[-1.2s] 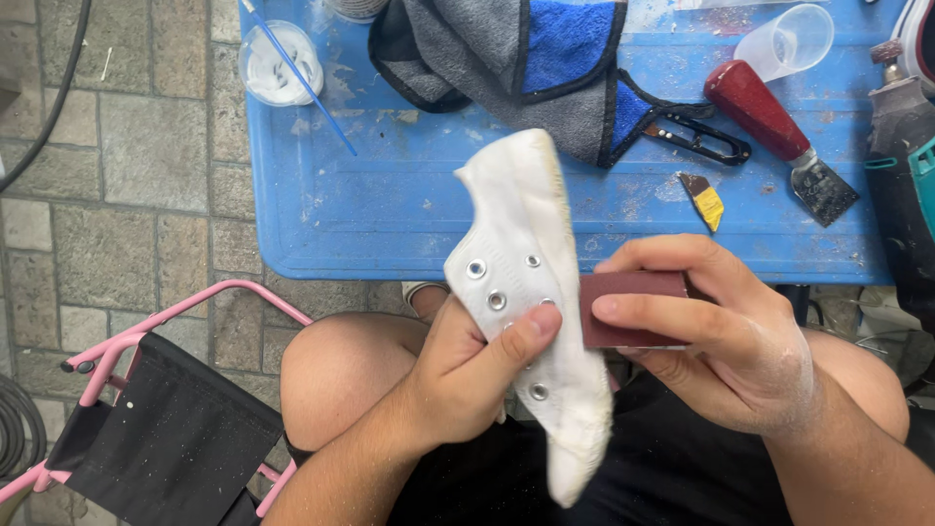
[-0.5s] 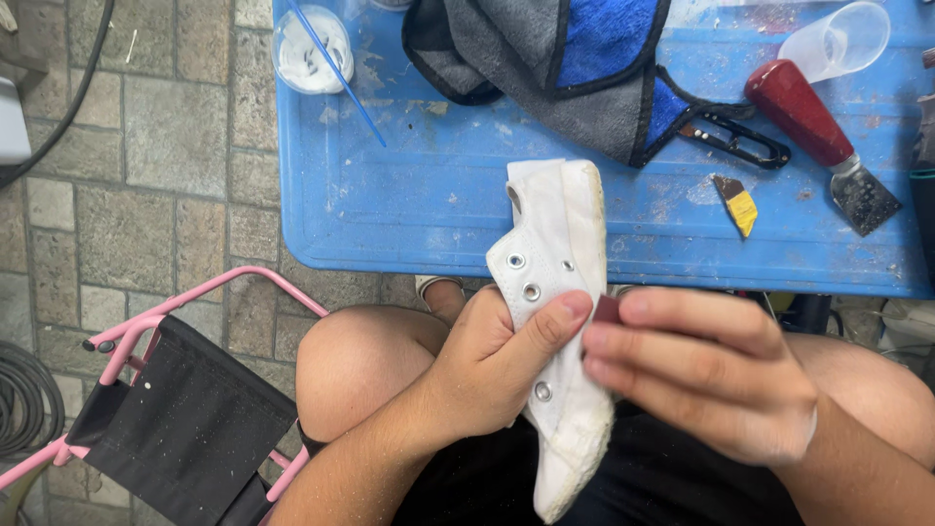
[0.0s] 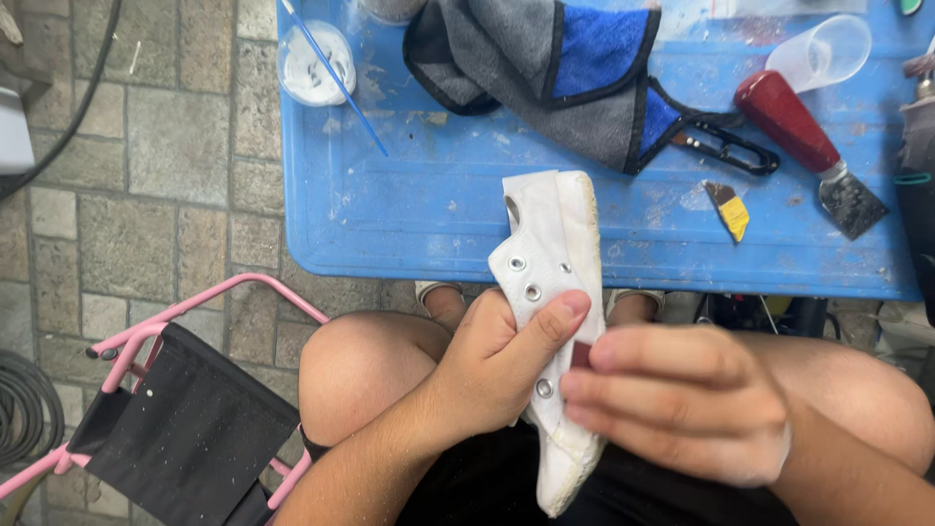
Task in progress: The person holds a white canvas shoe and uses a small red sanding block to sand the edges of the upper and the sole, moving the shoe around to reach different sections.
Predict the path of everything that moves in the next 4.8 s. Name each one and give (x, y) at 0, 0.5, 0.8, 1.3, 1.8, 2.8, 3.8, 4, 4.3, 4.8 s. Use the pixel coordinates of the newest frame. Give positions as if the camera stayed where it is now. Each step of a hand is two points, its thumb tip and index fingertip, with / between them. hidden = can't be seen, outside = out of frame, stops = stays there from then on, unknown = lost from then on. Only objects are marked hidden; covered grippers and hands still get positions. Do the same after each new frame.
white canvas shoe: (558, 329) (554, 332) (561, 334) (553, 321) (583, 327) (576, 315) (617, 338) (623, 334) (674, 227) (752, 124)
small red sanding block: (614, 373) (610, 375) (618, 363) (608, 365) (672, 340) (782, 177) (694, 63) stops
left hand: (569, 307)/(601, 313) (562, 297)/(597, 300) (568, 296)/(604, 304) (566, 299)/(594, 306) (579, 352)/(620, 329) (575, 409)/(601, 365) (615, 358)/(621, 311) (601, 346)/(605, 304) (581, 351)/(547, 290) (634, 399)/(496, 283)
right hand: (601, 370)/(583, 371) (613, 377)/(594, 370) (619, 362)/(602, 353) (610, 365)/(596, 353) (643, 359)/(671, 362) (774, 226)/(786, 216) (664, 303)/(650, 196) (674, 265)/(671, 187) (847, 165)/(805, 131) outside/(881, 102)

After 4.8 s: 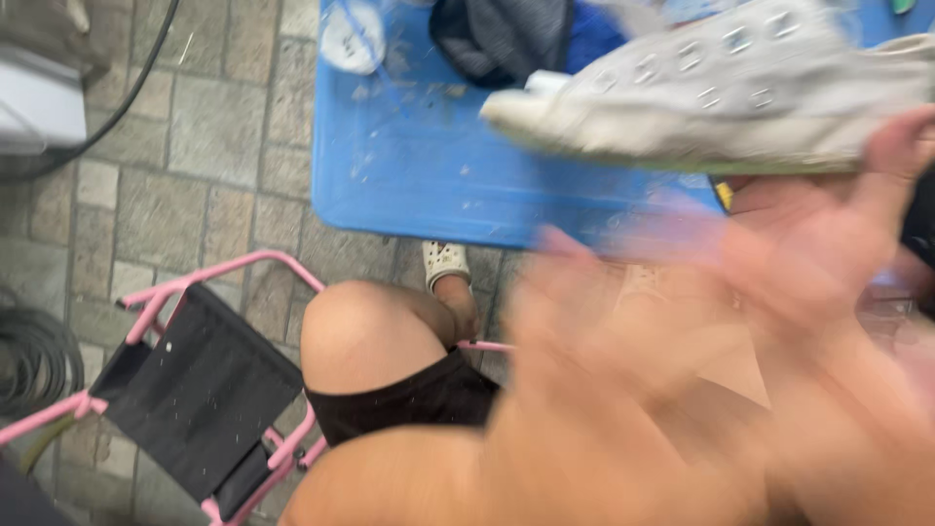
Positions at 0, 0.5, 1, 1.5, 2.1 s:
white canvas shoe: (723, 99) (529, 226) (594, 290) (581, 294) (587, 251)
left hand: (612, 312)/(493, 201) (384, 165)/(393, 70) (452, 269)/(557, 128) (466, 265)/(568, 143) (602, 291)/(541, 147)
right hand: (901, 138)/(833, 78) (690, 295)/(666, 246) (625, 311)/(577, 265) (619, 332)/(562, 272) (604, 319)/(577, 252)

